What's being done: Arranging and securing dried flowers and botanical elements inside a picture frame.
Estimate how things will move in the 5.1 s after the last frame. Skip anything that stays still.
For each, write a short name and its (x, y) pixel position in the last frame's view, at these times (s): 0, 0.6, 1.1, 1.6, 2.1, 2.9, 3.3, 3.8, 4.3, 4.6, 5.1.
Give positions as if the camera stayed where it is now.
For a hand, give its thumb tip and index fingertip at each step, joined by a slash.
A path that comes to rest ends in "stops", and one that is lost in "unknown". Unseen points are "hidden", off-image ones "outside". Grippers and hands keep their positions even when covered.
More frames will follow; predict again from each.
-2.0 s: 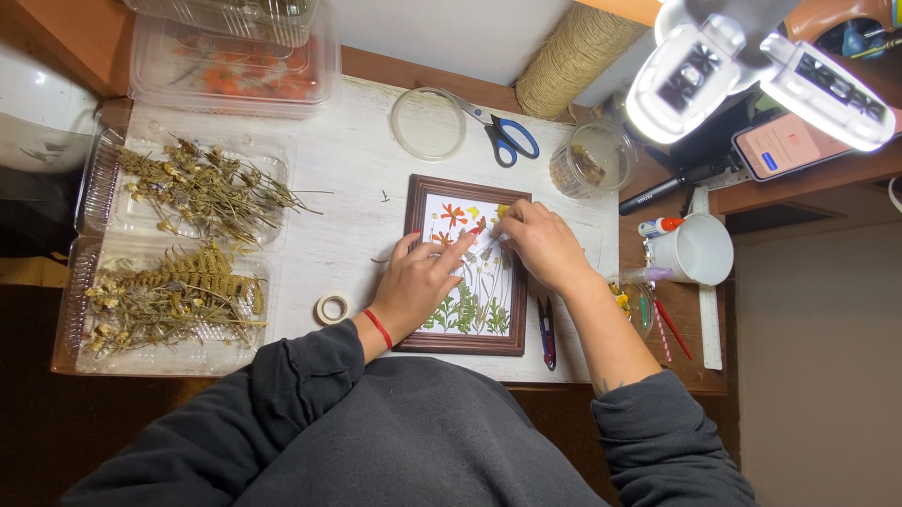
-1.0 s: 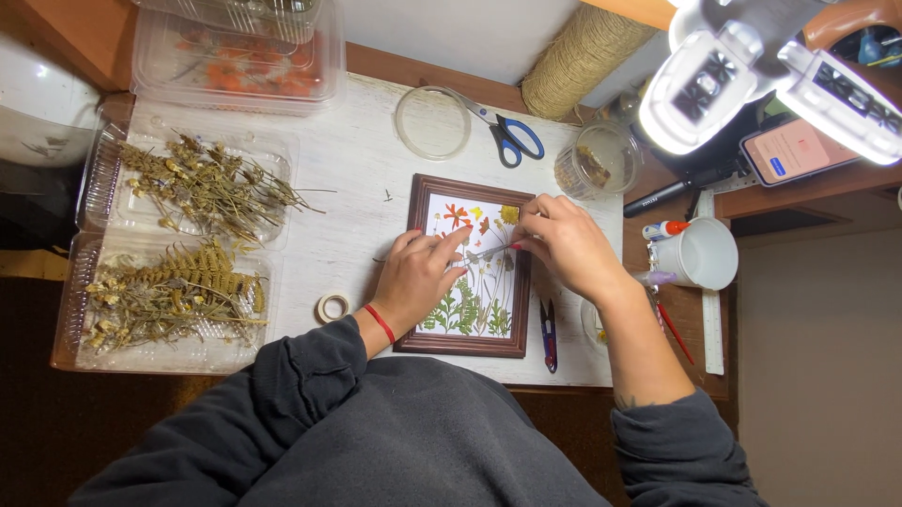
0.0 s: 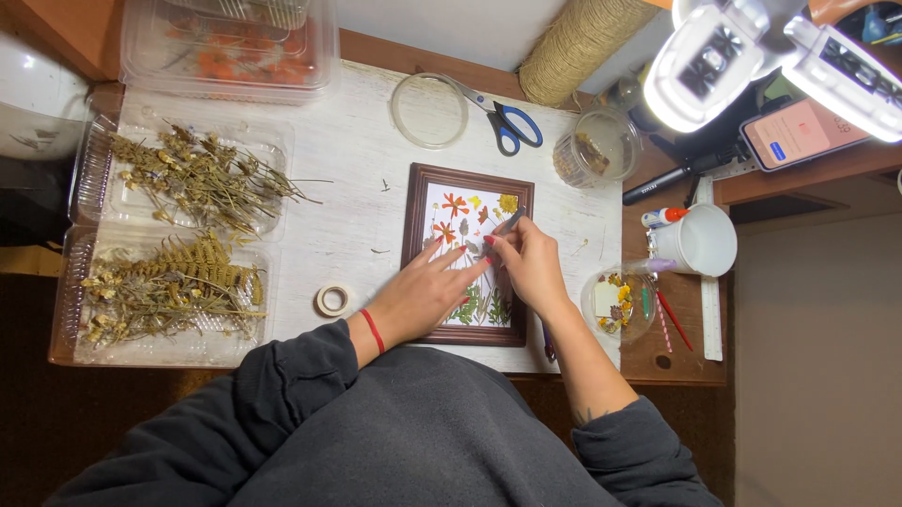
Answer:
metal tweezers: (503, 230) (498, 228) (542, 211) (579, 204) (551, 236) (530, 268) (522, 271) (524, 268) (502, 272) (492, 282) (482, 291)
left hand: (471, 298)/(485, 256) (471, 321)/(490, 276) (473, 318)/(486, 268) (434, 268)/(450, 259) (431, 270)/(462, 269) (432, 272)/(465, 281) (432, 275)/(465, 286) (428, 271)/(463, 283) (404, 251)/(476, 321) stops
right hand: (493, 239)/(501, 238) (489, 242)/(501, 243) (531, 227)/(530, 227) (567, 212)/(575, 213) (538, 243)/(538, 232) (506, 278)/(506, 264) (502, 279)/(500, 273) (498, 278)/(501, 267) (495, 286)/(487, 285) (493, 298)/(483, 292) (486, 307)/(479, 299)

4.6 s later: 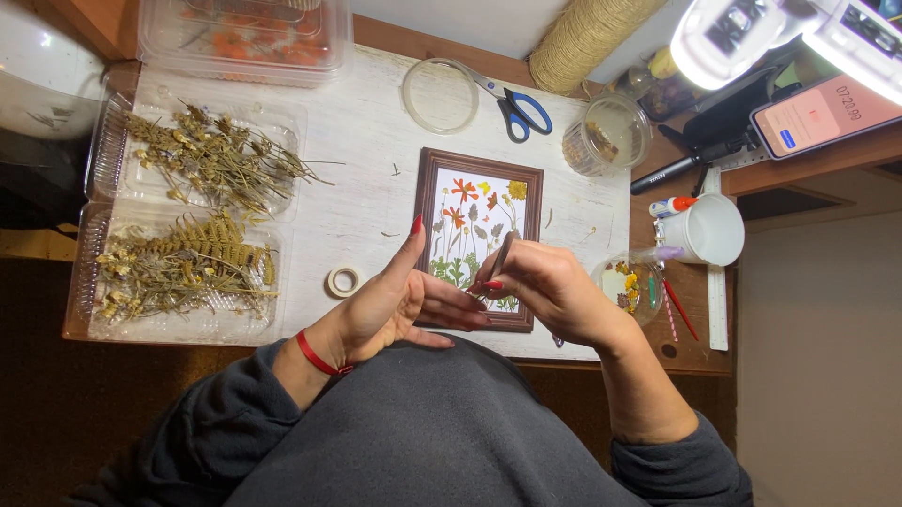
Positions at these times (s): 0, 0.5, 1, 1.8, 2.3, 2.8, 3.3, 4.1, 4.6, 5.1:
metal tweezers: (499, 263) (488, 273) (501, 272) (513, 220) (513, 221) (513, 220) (512, 221) (511, 221) (508, 223) (577, 202)
left hand: (409, 226)/(481, 307) (406, 227)/(478, 309) (408, 224)/(478, 303) (465, 298)/(476, 269) (472, 313)/(483, 269) (472, 312)/(480, 267) (474, 312)/(482, 264) (477, 309)/(481, 260) stops
right hand: (500, 280)/(490, 273) (492, 288)/(486, 280) (502, 269)/(509, 276) (503, 232)/(503, 236) (502, 233)/(501, 232) (501, 234)/(502, 236) (500, 234)/(500, 236) (500, 235)/(499, 232) (497, 237)/(498, 236) (561, 209)/(560, 206)

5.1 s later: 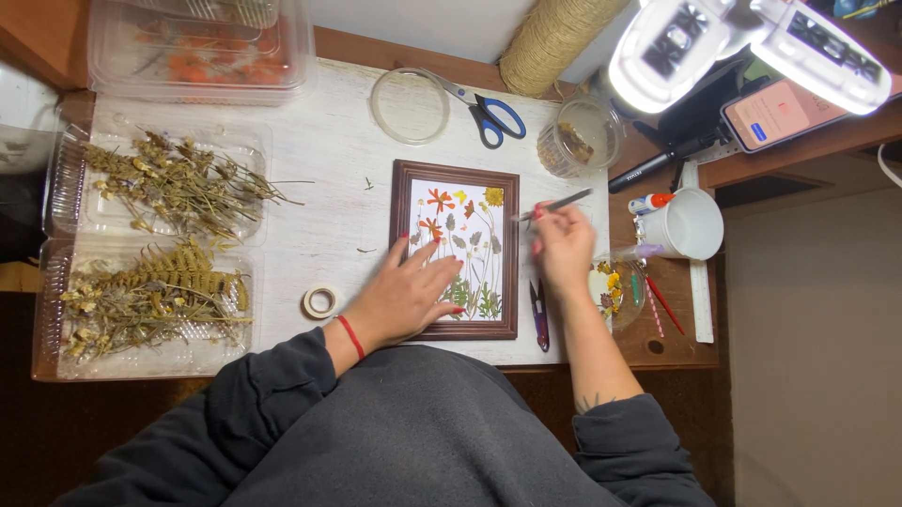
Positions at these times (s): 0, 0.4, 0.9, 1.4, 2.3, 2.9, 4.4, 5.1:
metal tweezers: (554, 206) (568, 198) (557, 195) (555, 193) (565, 198) (547, 194) (500, 257) (475, 267)
tiny green stem piece: (528, 222) (528, 222) (528, 222) (528, 222) (528, 222) (525, 223) (450, 267) hidden
left hand: (461, 315)/(457, 265) (436, 295)/(430, 248) (410, 291)/(401, 246) (408, 293)/(397, 250) (410, 295)/(398, 254) (410, 295)/(398, 256) (442, 274)/(445, 254) (441, 311)/(467, 269)
right hand: (538, 214)/(538, 211) (557, 206)/(559, 209) (543, 206)/(547, 210) (538, 203)/(544, 208) (548, 210)/(553, 212) (535, 207)/(545, 209) (472, 259)/(477, 256) (477, 275)/(471, 266)

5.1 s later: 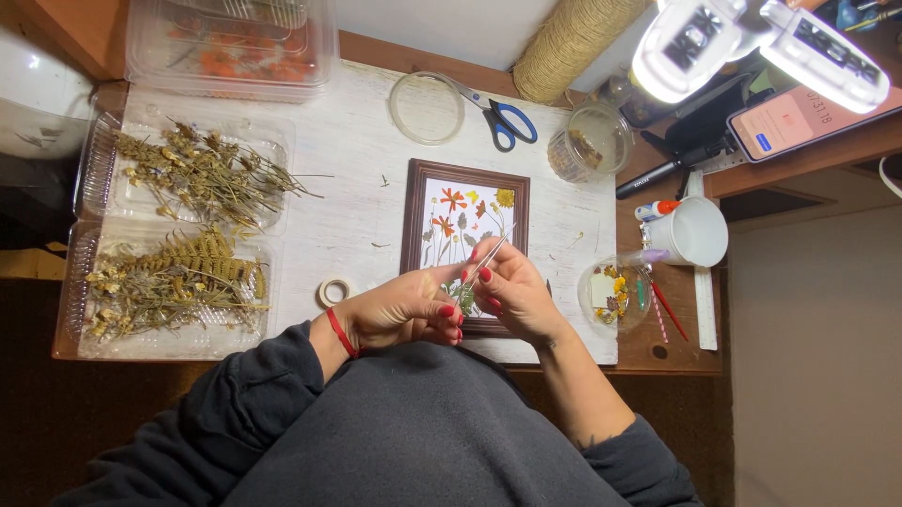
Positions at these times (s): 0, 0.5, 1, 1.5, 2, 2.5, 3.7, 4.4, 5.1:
metal tweezers: (483, 262) (481, 261) (517, 214) (490, 227) (487, 227) (487, 228) (475, 266) (472, 266) (556, 263)
left hand: (450, 303)/(475, 264) (448, 305)/(472, 265) (424, 268)/(422, 237) (450, 315)/(464, 282) (459, 323)/(469, 278) (461, 326)/(467, 277) (389, 300)/(369, 240) (361, 314)/(348, 259) (334, 301)/(347, 270)
right hand: (485, 269)/(480, 261) (477, 271)/(475, 271) (505, 233)/(506, 223) (486, 245)/(485, 230) (483, 245)/(483, 232) (482, 244)/(482, 231) (476, 281)/(470, 260) (472, 280)/(479, 270) (550, 254)/(542, 271)

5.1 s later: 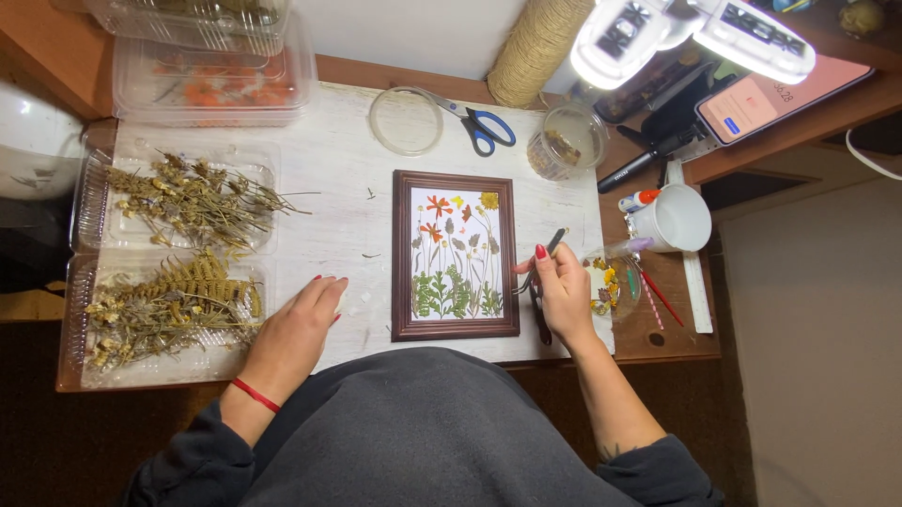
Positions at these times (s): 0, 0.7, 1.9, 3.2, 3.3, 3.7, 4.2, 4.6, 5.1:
metal tweezers: (543, 258) (550, 268) (581, 328) (569, 308) stops
small roll of white tape: hidden (390, 347) (387, 360) (406, 361) (412, 361) (415, 357) (416, 357) (415, 361) (417, 364)
left hand: (330, 314)/(340, 283) (388, 362)/(397, 333) (387, 374)/(396, 344) (410, 385)/(408, 312) (418, 382)/(414, 311) (421, 379)/(425, 318) (419, 378)/(422, 328) (420, 383)/(425, 347) (423, 388)/(426, 333)
right hand: (538, 250)/(533, 268) (536, 273)/(534, 269) (575, 329)/(580, 324) (456, 350)/(445, 329) (438, 364)/(430, 334) (436, 363)/(433, 352) (436, 368)/(436, 349) (434, 368)/(434, 358) (436, 373)/(434, 364)

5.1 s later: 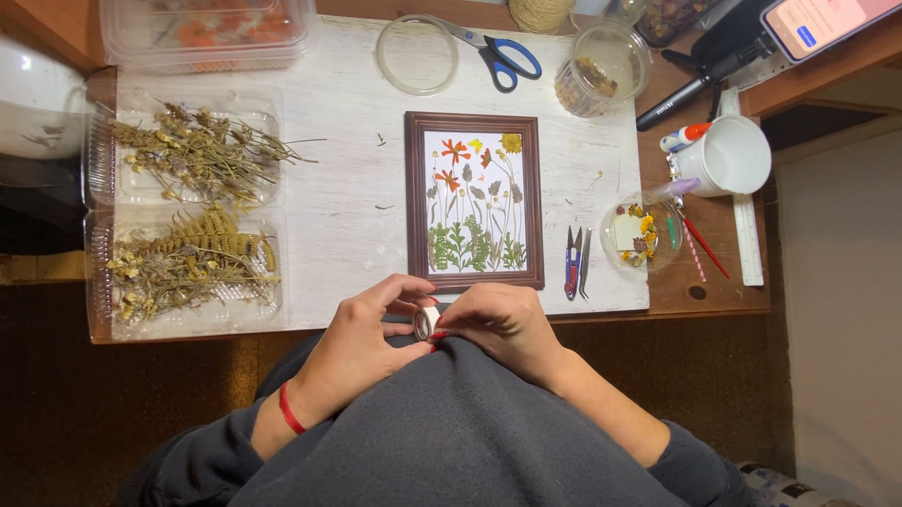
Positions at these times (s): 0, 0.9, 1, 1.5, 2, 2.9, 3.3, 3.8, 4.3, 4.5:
purple and red thread snips: (572, 263) (572, 263) (572, 263) (572, 263) (572, 263) (572, 263) (578, 258) (581, 260) (501, 282) (479, 294)
left hand: (431, 347)/(433, 290) (431, 342)/(432, 293) (431, 344)/(433, 297) (433, 343)/(434, 299) (435, 342)/(430, 305) (431, 333)/(438, 308) stops
right hand: (445, 331)/(442, 322) (448, 329)/(440, 319) (446, 328)/(440, 320) (445, 327)/(446, 316) (444, 326)/(442, 314) (560, 262)/(562, 250) (570, 270)/(579, 249) (587, 268)/(592, 240) (510, 286)/(490, 279) (488, 297)/(470, 286)

